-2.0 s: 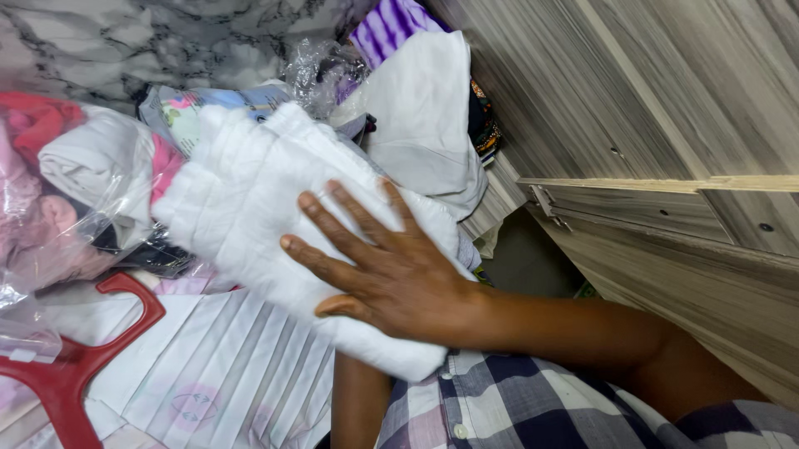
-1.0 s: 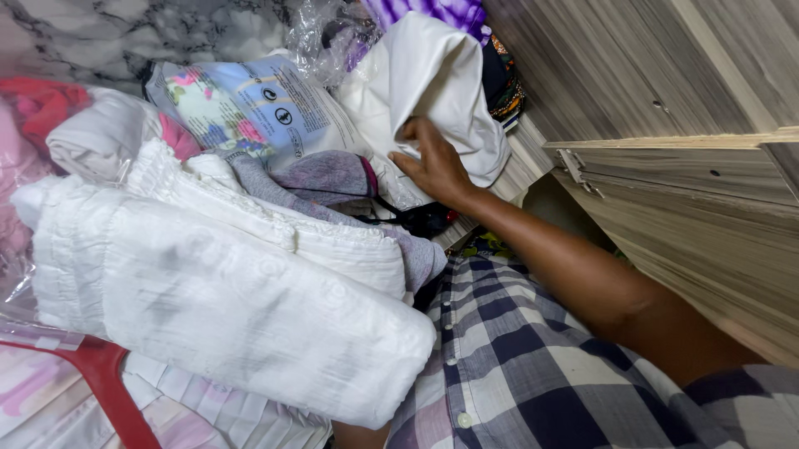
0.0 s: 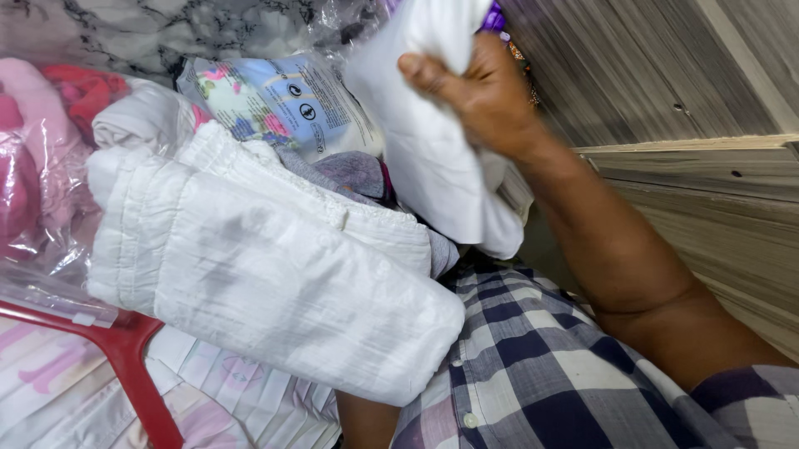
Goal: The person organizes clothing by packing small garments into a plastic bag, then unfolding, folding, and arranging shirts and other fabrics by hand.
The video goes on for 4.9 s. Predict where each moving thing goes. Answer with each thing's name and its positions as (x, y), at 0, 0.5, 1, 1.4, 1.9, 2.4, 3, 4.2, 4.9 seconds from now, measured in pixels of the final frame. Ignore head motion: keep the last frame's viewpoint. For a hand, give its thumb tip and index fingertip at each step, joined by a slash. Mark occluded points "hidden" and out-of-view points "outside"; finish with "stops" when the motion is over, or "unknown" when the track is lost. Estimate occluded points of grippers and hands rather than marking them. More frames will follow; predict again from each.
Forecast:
stack of white diapers: (277, 268) (287, 246) (419, 135) (408, 52) (398, 47) outside outside hidden hidden
cream satin shorts: (437, 131) (630, 153) (698, 261) (643, 181) (582, 225) (508, 146) (508, 146) (464, 222) (486, 227)
grey floral garment: (362, 200) (449, 242) hidden hidden hidden (380, 19) (390, 28) hidden hidden
left hand: (171, 257)/(169, 218) (365, 226)/(375, 201) (421, 161)/(437, 141) (429, 77)/(449, 53) (419, 94)/(439, 77) (421, 26)/(425, 10) (390, 30)/outside (456, 208)/(402, 155) (306, 234)/(319, 206)
right hand: (410, 64)/(419, 91) (677, 284)/(672, 274) (687, 306)/(662, 282) (674, 202)/(662, 166) (553, 223)/(522, 144) (450, 49)/outside (449, 52)/outside (447, 169)/(421, 118) (569, 76)/(533, 54)

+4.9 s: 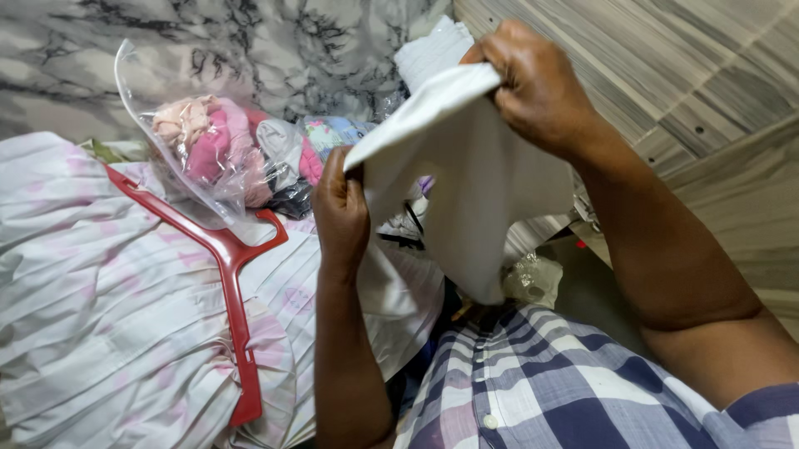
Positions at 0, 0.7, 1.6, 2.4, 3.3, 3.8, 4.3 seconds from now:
cream satin shorts: (456, 175) (371, 140) (412, 143) (423, 131) (382, 133) (385, 127) (344, 106)
left hand: (354, 174)/(363, 156) (208, 102)/(222, 95) (337, 179)/(369, 174) (304, 159)/(305, 148) (253, 172)/(244, 160) (271, 187)/(248, 162) (205, 164)/(85, 165)
right hand: (490, 90)/(468, 78) (473, 115)/(449, 103) (395, 127)/(390, 107) (440, 70)/(433, 58) outside outside outside

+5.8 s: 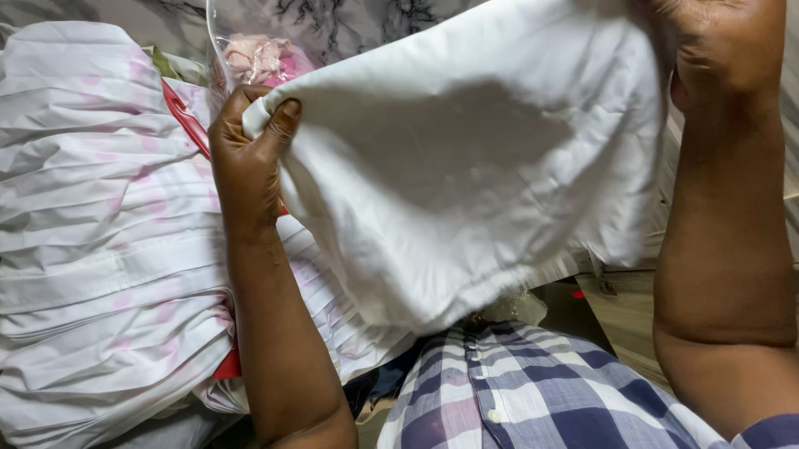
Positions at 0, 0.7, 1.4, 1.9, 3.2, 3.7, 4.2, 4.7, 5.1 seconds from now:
cream satin shorts: (468, 162) (336, 179) (437, 165) (464, 193) (464, 137) (461, 128) (482, 128) (489, 141) (485, 143)
left hand: (296, 102)/(287, 108) (246, 87)/(245, 81) (219, 136)/(210, 132) (315, 107)/(310, 102) (392, 80)/(410, 40) (391, 61)/(402, 43) (420, 72)/(433, 60) (462, 94)/(446, 82) (445, 149)/(432, 122)
right hand: (645, 9)/(635, 7) (366, 309)/(341, 307) (633, 127)/(608, 76) (596, 23)/(605, 25) (547, 83)/(552, 82) (514, 150)/(500, 107) (573, 118)/(575, 112) (555, 120)/(617, 19) (534, 33)/(530, 30)

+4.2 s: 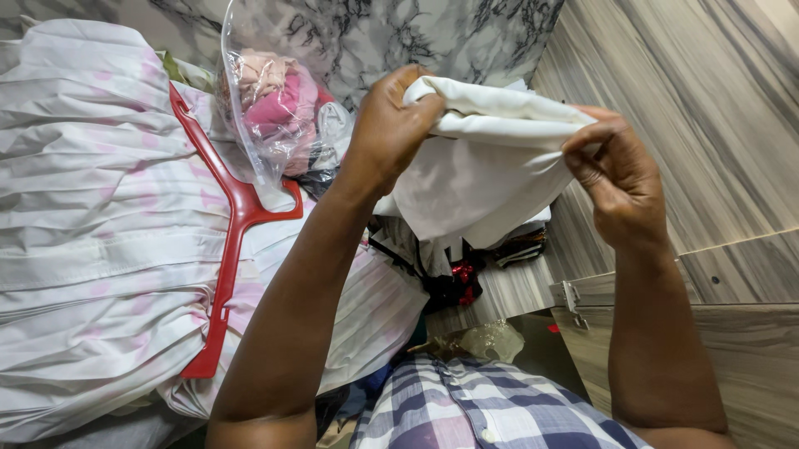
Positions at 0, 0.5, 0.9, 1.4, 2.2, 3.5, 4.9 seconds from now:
cream satin shorts: (487, 156) (494, 168) (488, 169) (447, 130) (472, 216) (479, 204) (502, 192)
left hand: (436, 99)/(448, 90) (475, 123)/(461, 111) (454, 170)/(443, 144) (466, 147)/(444, 141) (436, 200)/(436, 184) (447, 214)/(445, 151) (457, 231)/(409, 200)
right hand: (568, 156)/(571, 151) (555, 156)/(613, 77) (541, 79)/(537, 76) (437, 217)/(464, 170) (525, 155)/(506, 154) (523, 210)/(548, 131) (577, 183)/(514, 172)

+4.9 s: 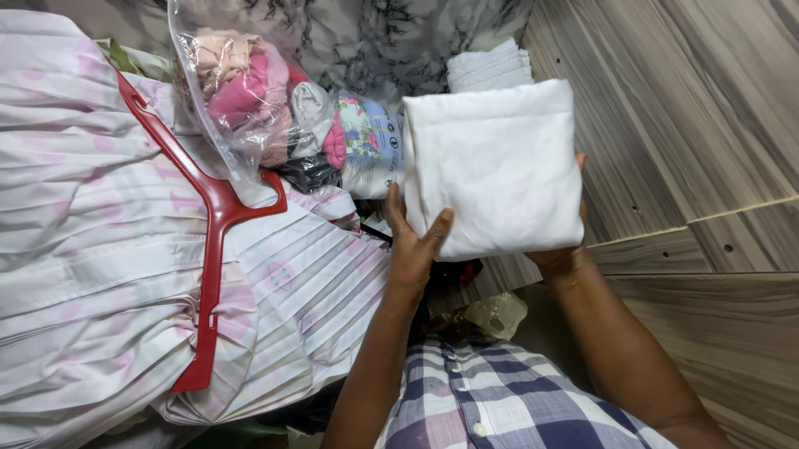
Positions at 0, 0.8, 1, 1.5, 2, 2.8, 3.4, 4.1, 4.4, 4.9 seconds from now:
cream satin shorts: (493, 168) (480, 223) (483, 218) (489, 211) (512, 102) (477, 120) (483, 104) (457, 120) (465, 121) (485, 114)
left hand: (448, 213)/(396, 182) (442, 240)/(436, 216) (446, 223)/(443, 207) (445, 194)/(453, 195) (466, 137)/(469, 120) (463, 133)/(443, 139) (457, 140)/(449, 148) (456, 131)/(449, 127) (451, 128)/(434, 123) (470, 120)/(465, 117)
right hand: (573, 154)/(505, 146) (510, 210)/(502, 201) (516, 190)/(511, 191) (525, 176)/(507, 185) (549, 151)/(553, 130) (520, 139)/(535, 110) (488, 159)/(498, 109) (493, 182)/(497, 156) (494, 190)/(497, 163) (503, 191)/(522, 148)

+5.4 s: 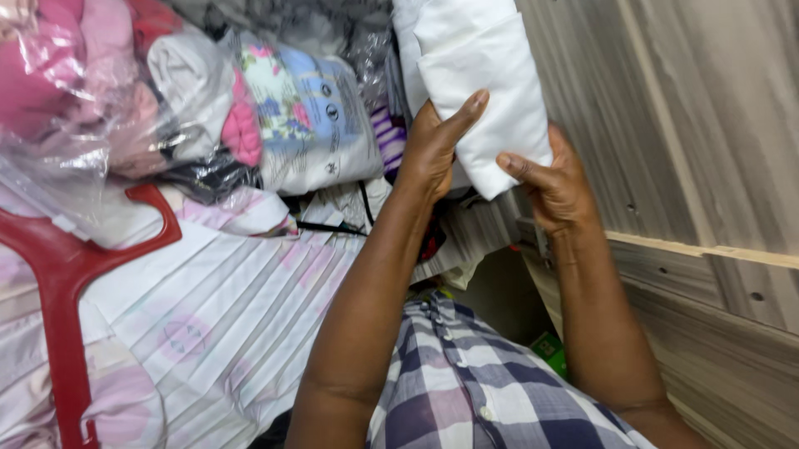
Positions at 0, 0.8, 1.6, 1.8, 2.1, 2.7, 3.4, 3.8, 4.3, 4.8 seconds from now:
stack of white diapers: (409, 50) (409, 50) (409, 50) (409, 50) (409, 50) (440, 18) (419, 17) (488, 113) (508, 171) (334, 140)
cream satin shorts: (484, 100) (403, 159) (375, 80) (371, 80) (381, 85) stops
left hand: (483, 102)/(473, 85) (363, 141)/(369, 125) (337, 144)/(344, 115) (342, 143)/(351, 117) (388, 140)/(389, 112) (420, 128)/(404, 109) (402, 140)/(393, 114) (407, 149)/(377, 132) (419, 151)/(385, 140) (354, 197)/(343, 177)
right hand: (506, 163)/(512, 122) (421, 206)/(439, 145) (387, 142)/(384, 91) (379, 131)/(378, 84) (461, 112)/(489, 69) (479, 107)/(522, 82) (453, 115)/(476, 96) (539, 159)/(537, 151) (544, 202)/(537, 197) (407, 183)/(399, 161)

